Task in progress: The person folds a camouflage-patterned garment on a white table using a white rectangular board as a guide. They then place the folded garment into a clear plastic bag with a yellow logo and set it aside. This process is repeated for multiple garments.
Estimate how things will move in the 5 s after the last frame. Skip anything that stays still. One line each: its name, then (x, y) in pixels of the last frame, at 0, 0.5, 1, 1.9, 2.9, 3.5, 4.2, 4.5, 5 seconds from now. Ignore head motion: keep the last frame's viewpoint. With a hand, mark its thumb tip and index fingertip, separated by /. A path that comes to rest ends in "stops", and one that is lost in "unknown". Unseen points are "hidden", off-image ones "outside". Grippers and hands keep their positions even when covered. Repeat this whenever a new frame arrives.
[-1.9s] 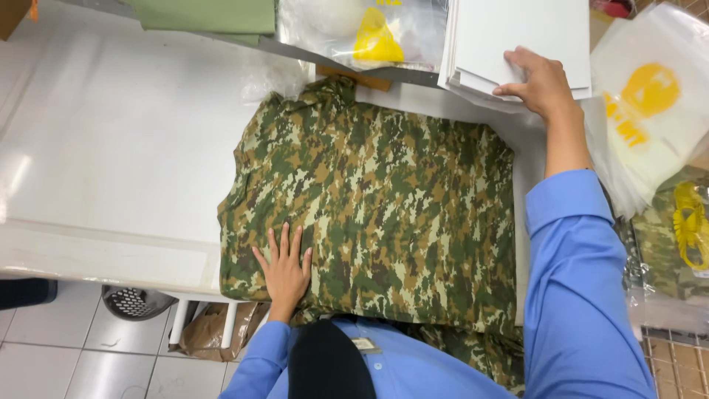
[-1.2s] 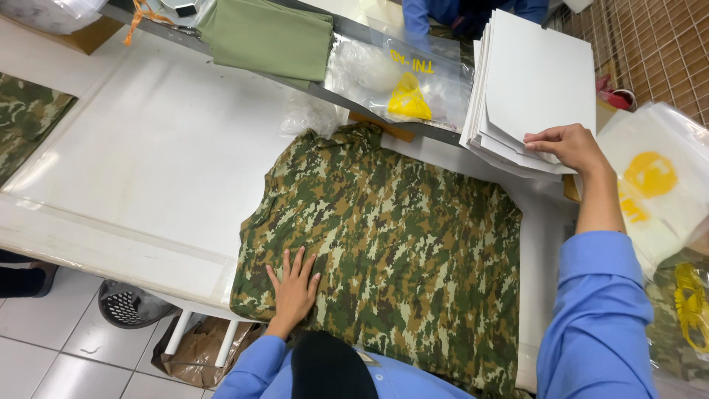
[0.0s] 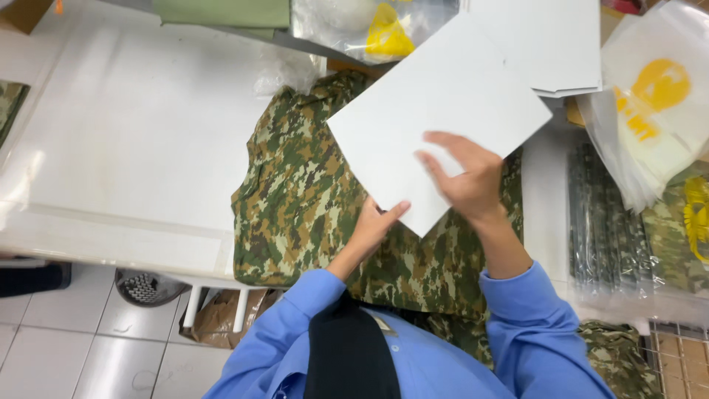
camouflage T-shirt: (343, 211) (343, 211) (343, 211) (343, 211) (417, 189) (470, 190) (428, 139) (432, 112) (418, 133)
white folding board: (438, 122) (373, 214) (335, 183) (327, 181) (239, 172) stops
left hand: (414, 210)/(399, 192) (294, 225)/(295, 227) (251, 221)/(249, 219) (247, 226)/(230, 224) (258, 223)/(252, 225) (230, 219)/(224, 228) (299, 166)/(290, 165) (300, 116)/(290, 105) (291, 135)/(285, 137)
right hand: (420, 159)/(427, 147) (427, 229)/(435, 216) (392, 191)/(399, 181) (391, 196)/(399, 191) (452, 273)/(456, 250) (524, 234)/(536, 253) (499, 211)/(503, 213) (518, 157)/(517, 153) (520, 186)/(519, 180)

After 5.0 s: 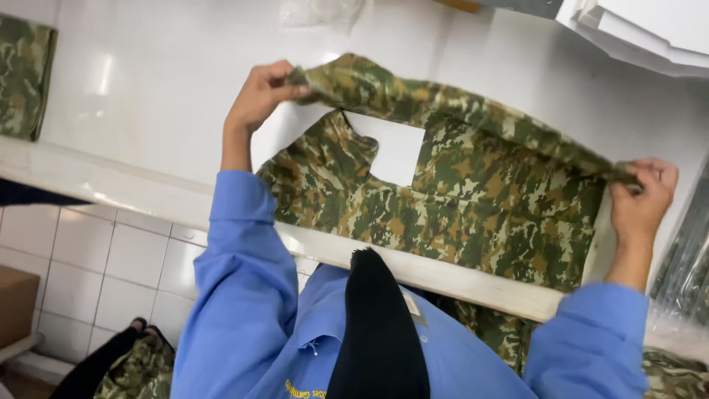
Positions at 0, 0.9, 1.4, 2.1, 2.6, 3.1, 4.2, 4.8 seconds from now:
camouflage T-shirt: (443, 172) (391, 181) (391, 187) (401, 177) (366, 162) (362, 171) (346, 169) (411, 181)
small clear plastic clip: hidden hidden hidden hidden hidden (281, 108) (263, 131) (267, 136)
left hand: (309, 96)/(301, 100) (274, 176)/(265, 172) (272, 162)/(272, 166) (273, 150)/(275, 152) (269, 147)/(273, 146) (269, 141)/(270, 138) (258, 140)/(244, 135) (288, 104)/(274, 79)
right hand: (617, 179)/(618, 170) (346, 229)/(343, 222) (277, 180)/(277, 176) (276, 178)/(275, 155) outside (280, 110)/(276, 100) (259, 126)/(257, 132) (505, 178)/(525, 163)

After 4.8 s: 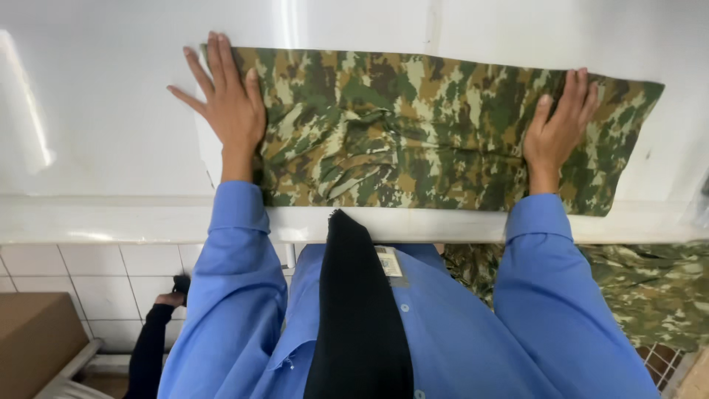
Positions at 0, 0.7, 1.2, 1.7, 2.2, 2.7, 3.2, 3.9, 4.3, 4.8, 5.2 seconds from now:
camouflage T-shirt: (427, 133) (454, 134) (450, 133) (443, 140) (427, 134) (428, 137) (423, 132) (418, 136) (464, 146) (385, 121) (341, 120)
small clear plastic clip: (239, 146) (292, 163) (292, 163) (292, 163) (292, 163) (292, 163) (292, 163) (292, 163) (292, 163) (292, 163) hidden
left hand: (254, 79)/(223, 45) (407, 136)/(411, 134) (417, 158)/(428, 153) (417, 169)/(426, 168) (422, 153)/(420, 154) (417, 150)/(415, 146) (417, 154)/(416, 150) (402, 162)/(405, 156) (443, 167)/(436, 169) (432, 208)/(433, 190) (426, 191)/(427, 203)
right hand: (548, 109)/(571, 83) (430, 151)/(423, 137) (465, 144)/(467, 163) (676, 147)/(656, 152) (620, 182)/(651, 164) (649, 146)/(663, 129) (681, 93)/(692, 83) (665, 144)/(670, 139) outside (385, 88)/(417, 59) (310, 61)/(308, 47)

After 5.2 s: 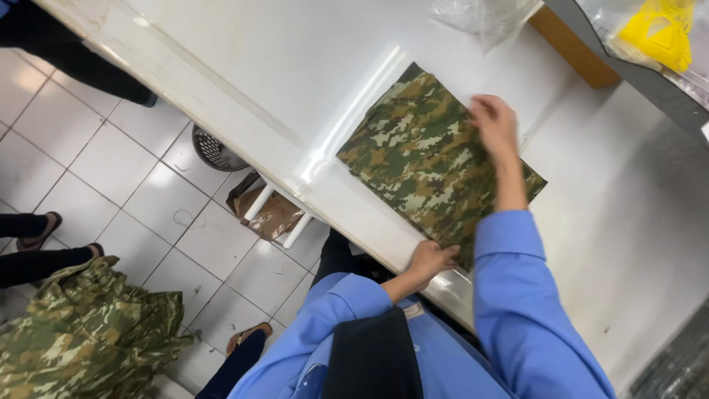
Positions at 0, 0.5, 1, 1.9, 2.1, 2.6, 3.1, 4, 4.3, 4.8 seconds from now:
camouflage T-shirt: (432, 161) (422, 153) (414, 194) (422, 187) (422, 188) (423, 190) (423, 193) (514, 204) (529, 207) (529, 207)
white folding board: hidden hidden hidden hidden hidden (461, 110) (460, 113) (461, 281) (478, 281) (478, 281)
left hand: (463, 249)/(453, 261) (364, 212)/(354, 226) (399, 116)/(389, 113) (402, 115)/(410, 102) (402, 111)/(407, 107) (415, 100)/(413, 99) (398, 107)/(399, 99) (455, 272)/(469, 239) (452, 276)/(479, 256) (472, 271)/(482, 242)
right hand: (470, 103)/(471, 97) (459, 251)/(469, 261) (491, 145)/(495, 145) (491, 157)/(496, 143) (496, 154)/(501, 145) (503, 147)/(509, 147) (495, 144)/(503, 141) (489, 257)/(512, 236) outside outside

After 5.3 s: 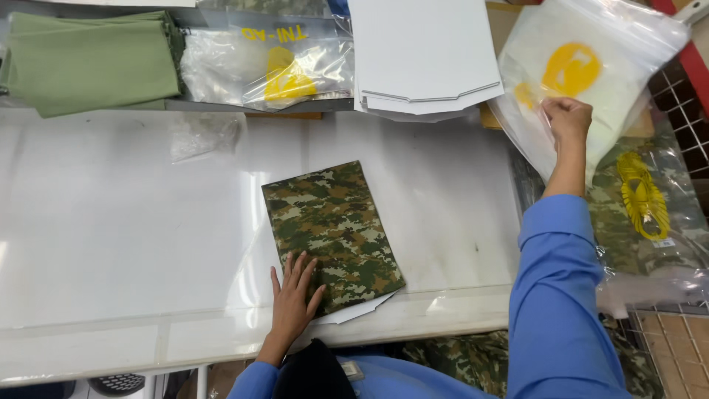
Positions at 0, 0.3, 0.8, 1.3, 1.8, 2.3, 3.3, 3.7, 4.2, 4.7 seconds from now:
clear plastic bag with yellow logo: (571, 78) (552, 92) (293, 245) (250, 248) (246, 241) (257, 238) (258, 243) (234, 237) (198, 159) (229, 140)
left hand: (324, 293)/(318, 266) (328, 270)/(318, 241) (245, 259)/(244, 246) (262, 261)/(250, 238) (321, 284)/(318, 284) (323, 266)/(316, 276) (339, 322)/(336, 312) (264, 299)/(249, 288) (261, 233)/(251, 224) (274, 197)/(264, 182)
right hand: (540, 101)/(544, 100) (504, 106)/(499, 113) (337, 231)/(331, 224) (354, 251)/(359, 245) (346, 237)/(344, 246) (339, 267)/(347, 270) (321, 289)/(313, 282) (312, 256)/(304, 237) (279, 191)/(272, 170) (305, 170)/(299, 151)

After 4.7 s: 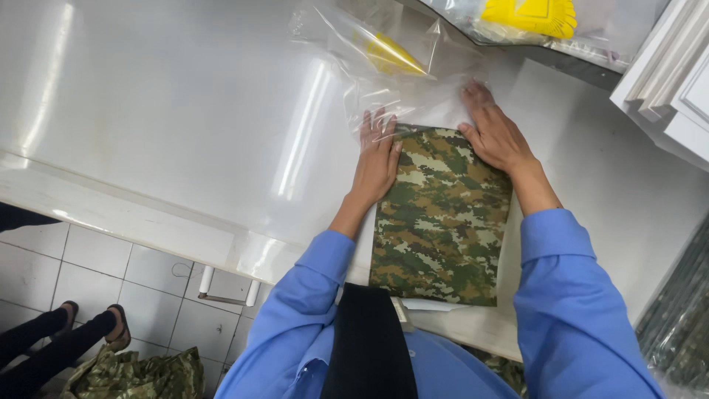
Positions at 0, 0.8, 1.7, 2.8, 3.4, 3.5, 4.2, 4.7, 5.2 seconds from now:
camouflage T-shirt: (440, 216) (446, 252) (426, 252) (418, 250) (423, 212) (413, 218) (407, 222) (429, 193) (403, 212)
white folding board: (429, 305) (433, 342) (427, 343) (421, 338) (452, 299) (457, 302) (455, 287) (454, 276) hidden
clear plastic bag with yellow logo: (393, 61) (421, 119) (465, 124) (420, 231) (415, 219) (409, 228) (402, 233) (430, 215) (407, 236)
left hand: (402, 149)/(396, 120) (509, 174)/(509, 172) (526, 229)/(524, 234) (354, 330)/(347, 332) (403, 336)/(396, 329) (449, 328)/(446, 311) (509, 336)/(497, 340) (419, 311)/(416, 312) (492, 350)/(492, 307)
right hand: (459, 130)/(462, 94) (505, 228)/(515, 226) (500, 249)/(514, 241) (476, 330)/(478, 322) (470, 298)/(473, 300) (470, 296)/(471, 291) (455, 305)/(458, 294) (458, 281)/(461, 289) (456, 281)/(450, 273)

